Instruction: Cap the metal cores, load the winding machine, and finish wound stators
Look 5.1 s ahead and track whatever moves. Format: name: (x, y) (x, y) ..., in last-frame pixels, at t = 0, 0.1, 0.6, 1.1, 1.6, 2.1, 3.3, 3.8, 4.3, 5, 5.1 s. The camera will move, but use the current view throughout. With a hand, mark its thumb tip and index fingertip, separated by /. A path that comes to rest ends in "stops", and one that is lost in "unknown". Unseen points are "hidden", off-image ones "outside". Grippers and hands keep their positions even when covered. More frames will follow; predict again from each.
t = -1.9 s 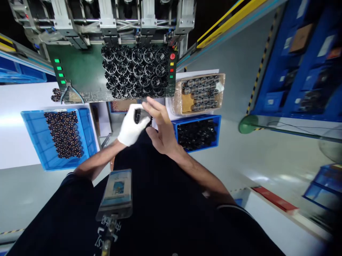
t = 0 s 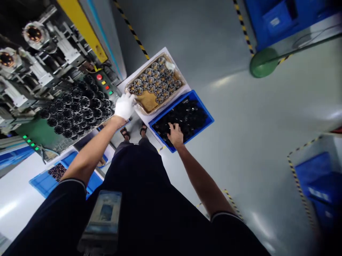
pair of metal stator cores: hidden (139, 87) (144, 87) (142, 130) (120, 157) (106, 165) (99, 184) (95, 175) (90, 173) (106, 162) (107, 164)
black plastic end caps: hidden hidden hidden hidden (166, 128) (122, 168) (108, 199) (107, 171) (95, 180) (111, 169) (108, 173)
left hand: (136, 105)/(135, 100) (146, 91)/(141, 88) (153, 82)/(145, 84) (140, 129)/(145, 129) (117, 157)/(124, 143) (95, 157)/(110, 148) (92, 185)/(111, 161) (66, 162)/(96, 153) (58, 154)/(92, 152) (88, 142)/(110, 143) unknown
right hand: (169, 134)/(168, 124) (168, 134)/(164, 125) (165, 133)/(157, 128) (167, 132)/(161, 130) (160, 127)/(163, 124) (118, 170)/(117, 165) (102, 201)/(92, 207) (126, 183)/(118, 173) (101, 201)/(86, 200) (113, 189)/(100, 190) (113, 191)/(101, 190)

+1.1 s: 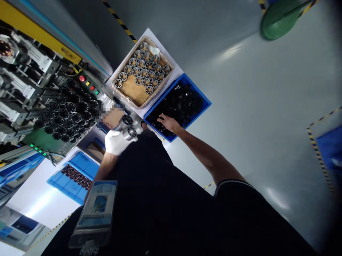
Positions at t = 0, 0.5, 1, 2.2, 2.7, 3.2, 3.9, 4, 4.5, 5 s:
pair of metal stator cores: (128, 127) (107, 156) (94, 166) (81, 185) (80, 177) (73, 176) (90, 164) (90, 165) (94, 172) (121, 153)
black plastic end caps: hidden (158, 120) (105, 168) (84, 197) (89, 173) (74, 182) (91, 170) (87, 175) (96, 167) hidden
left hand: (124, 127)/(132, 125) (102, 157)/(111, 143) (81, 161)/(97, 149) (71, 187)/(91, 163) (48, 171)/(78, 158) (38, 166)/(70, 159) (68, 150)/(90, 147) unknown
right hand: (163, 123)/(157, 122) (152, 120)/(155, 116) (102, 169)/(100, 165) (85, 199)/(68, 206) (110, 180)/(98, 173) (87, 198)/(66, 200) (98, 187)/(78, 190) (97, 189)/(80, 190) (107, 181)/(104, 167) (138, 144)/(136, 138)

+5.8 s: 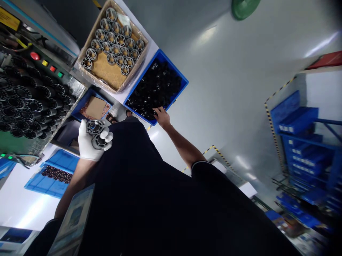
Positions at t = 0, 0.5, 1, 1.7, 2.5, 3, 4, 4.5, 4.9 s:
pair of metal stator cores: (97, 134) (90, 135) (83, 137) (58, 157) (45, 177) (40, 179) (10, 180) (11, 181) (10, 144)
black plastic end caps: (156, 113) (155, 110) (141, 117) (47, 169) (27, 197) (27, 195) outside (3, 184) hidden
left hand: (73, 116)/(104, 124) (63, 119)/(95, 126) (56, 121)/(87, 128) (26, 148)/(58, 136) (9, 172)/(51, 152) (11, 180)/(49, 152) outside/(1, 161) outside/(3, 161) unknown

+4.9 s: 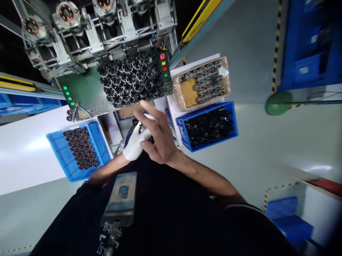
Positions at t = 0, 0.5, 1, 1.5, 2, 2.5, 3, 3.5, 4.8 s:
pair of metal stator cores: (126, 94) (112, 73) (117, 66) (116, 65) hidden hidden hidden hidden hidden
pair of metal stator cores: hidden hidden hidden hidden hidden (191, 71) (196, 71) hidden (175, 134)
black plastic end caps: hidden hidden hidden hidden hidden hidden (199, 126) (217, 132) (199, 140)
right hand: (135, 147)/(133, 110) (166, 132)/(163, 126) (172, 142)/(170, 142) (175, 138)/(173, 136) (194, 128)/(200, 121) (193, 126)/(194, 122) (199, 126)/(198, 122) (216, 126)/(211, 125) (183, 140)/(196, 125)

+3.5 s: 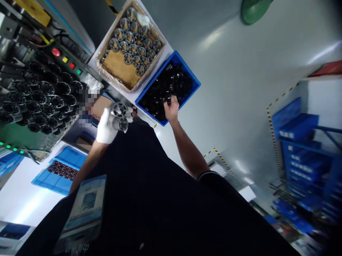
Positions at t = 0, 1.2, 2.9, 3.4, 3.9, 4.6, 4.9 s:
pair of metal stator cores: hidden (59, 171) hidden (67, 162) (99, 147) (126, 134) (123, 136)
black plastic end caps: (169, 101) (61, 180) (60, 169) (69, 155) hidden hidden hidden
right hand: (163, 97)/(162, 97) (61, 179)/(35, 177) (66, 180)/(52, 170) (86, 162)/(80, 150) (137, 121)/(134, 120) (153, 95)/(148, 96) (154, 98)/(149, 94)

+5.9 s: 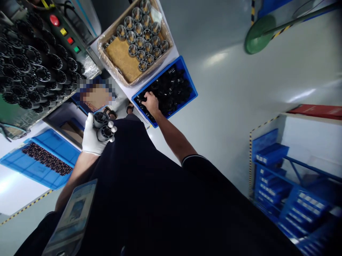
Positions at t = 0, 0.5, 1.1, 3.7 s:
pair of metal stator cores: (103, 127) (70, 135) outside (8, 141)
black plastic end caps: (144, 98) (136, 103) outside hidden
left hand: (89, 115)/(106, 119) (47, 114)/(77, 120) outside outside
right hand: (142, 102)/(143, 98) (130, 105)/(132, 99) outside outside

